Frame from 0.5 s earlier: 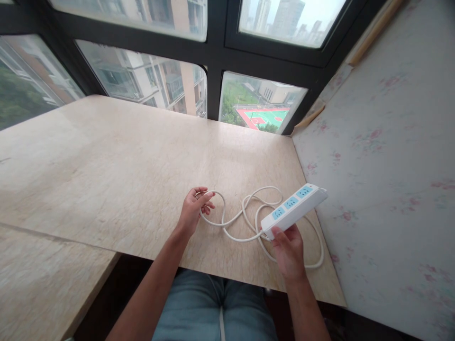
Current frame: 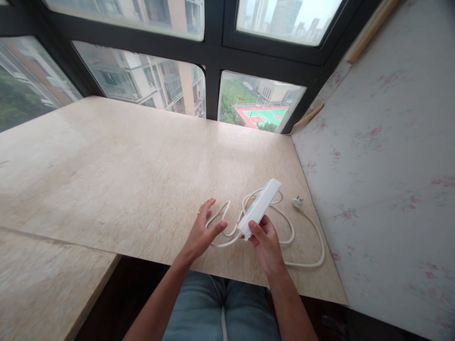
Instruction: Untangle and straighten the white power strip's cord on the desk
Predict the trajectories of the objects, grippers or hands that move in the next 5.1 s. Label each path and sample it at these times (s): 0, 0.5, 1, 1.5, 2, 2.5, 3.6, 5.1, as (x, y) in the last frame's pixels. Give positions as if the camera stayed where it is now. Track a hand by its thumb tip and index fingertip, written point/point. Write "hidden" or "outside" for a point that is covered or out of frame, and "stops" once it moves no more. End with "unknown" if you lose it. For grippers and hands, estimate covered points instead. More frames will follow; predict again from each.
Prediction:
white power strip with cord: (259, 207) (258, 181) (188, 193) (168, 183) (163, 182) (161, 178) (172, 175) (171, 173)
left hand: (225, 222)/(215, 201) (215, 226)/(221, 220) (177, 213)/(183, 218) (142, 202)/(149, 209) (145, 204)/(142, 203) (140, 209)/(114, 198) (233, 197)/(234, 195) (230, 181)/(230, 187)
right hand: (251, 221)/(252, 217) (234, 207)/(248, 193) (219, 218)/(225, 197) (212, 238)/(210, 212) (216, 200)/(213, 200) (251, 209)/(249, 198) (280, 214)/(274, 206) (268, 148)/(264, 148)

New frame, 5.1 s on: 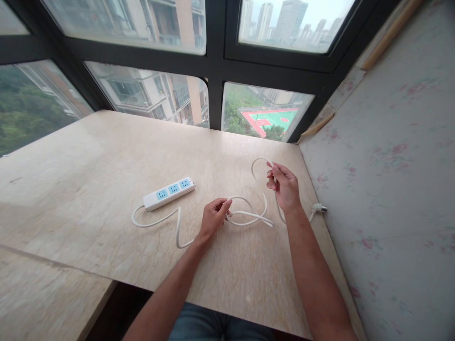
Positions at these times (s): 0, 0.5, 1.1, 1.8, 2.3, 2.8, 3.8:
left hand: (231, 201)/(232, 206) (241, 212)/(238, 217) (230, 202)/(229, 201) (225, 199)/(232, 204) (243, 231)/(242, 236) (230, 205)/(228, 206) (209, 201)/(212, 201)
right hand: (272, 167)/(268, 165) (287, 169)/(277, 164) (276, 170)/(274, 161) (301, 165)/(302, 147) (294, 163)/(292, 146) (232, 257)/(199, 245) (290, 184)/(292, 183)

